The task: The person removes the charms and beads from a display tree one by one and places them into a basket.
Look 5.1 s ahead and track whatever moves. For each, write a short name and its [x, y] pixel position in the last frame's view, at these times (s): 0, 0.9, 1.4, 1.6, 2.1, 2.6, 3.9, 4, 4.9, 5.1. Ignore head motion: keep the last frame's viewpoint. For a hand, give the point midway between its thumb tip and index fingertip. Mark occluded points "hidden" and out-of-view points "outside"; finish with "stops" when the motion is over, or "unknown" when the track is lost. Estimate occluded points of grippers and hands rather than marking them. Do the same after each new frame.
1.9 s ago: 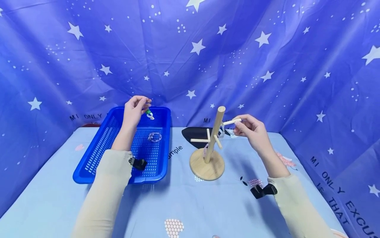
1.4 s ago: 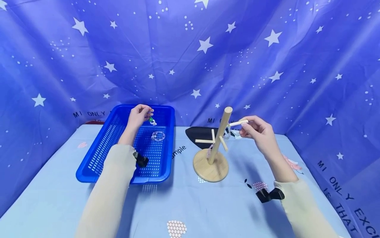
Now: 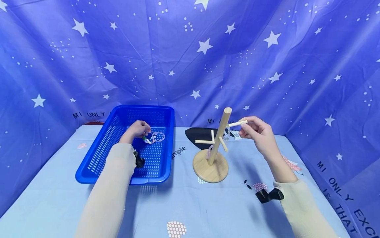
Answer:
left hand: [151, 129] [149, 130] [150, 124] [151, 122] [153, 112] [165, 102] [197, 133] [199, 136] [208, 157] [211, 158]

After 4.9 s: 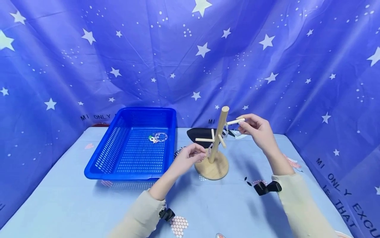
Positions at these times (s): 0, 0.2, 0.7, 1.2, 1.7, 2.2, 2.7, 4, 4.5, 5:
pink bead bracelet: [210, 151] [210, 151] [210, 151] [210, 151] [208, 154] [210, 157] [212, 157] [210, 159] [204, 159] [198, 158]
left hand: [208, 154] [210, 155] [210, 154] [208, 154] [207, 155] [209, 158] [214, 160] [211, 158] [206, 158] [202, 155]
right hand: [242, 120] [245, 119] [228, 139] [225, 144] [234, 141] [241, 136] [242, 137] stops

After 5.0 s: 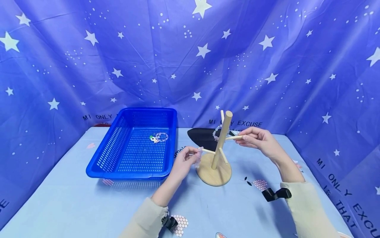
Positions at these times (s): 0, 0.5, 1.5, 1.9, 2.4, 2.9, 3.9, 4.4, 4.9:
pink bead bracelet: [198, 157] [197, 151] [183, 134] [170, 123] [162, 112] [149, 116] [143, 132] [142, 137] [141, 138]
left hand: [202, 155] [199, 148] [185, 131] [172, 118] [162, 105] [149, 107] [147, 126] [147, 131] [144, 131]

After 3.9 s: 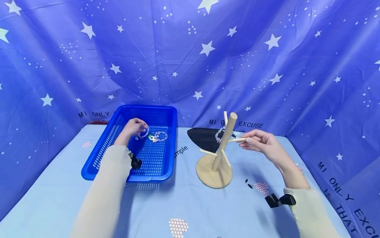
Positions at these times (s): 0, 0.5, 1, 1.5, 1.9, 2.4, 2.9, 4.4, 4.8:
left hand: [146, 125] [146, 131] [143, 130] [143, 127] [145, 122] [146, 116] [160, 102] [209, 118] [215, 123]

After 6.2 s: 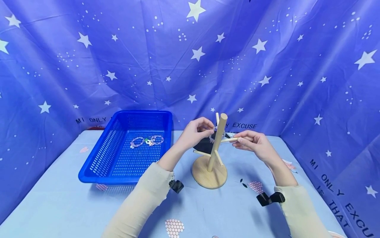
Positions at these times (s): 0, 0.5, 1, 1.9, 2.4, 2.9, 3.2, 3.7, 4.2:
clear bead bracelet: [216, 135] [215, 128] [213, 118] [186, 115] [167, 116] [157, 123] [155, 132] [151, 151] [148, 151]
left hand: [216, 130] [216, 121] [212, 111] [186, 106] [165, 107] [155, 115] [154, 124] [152, 143] [147, 143]

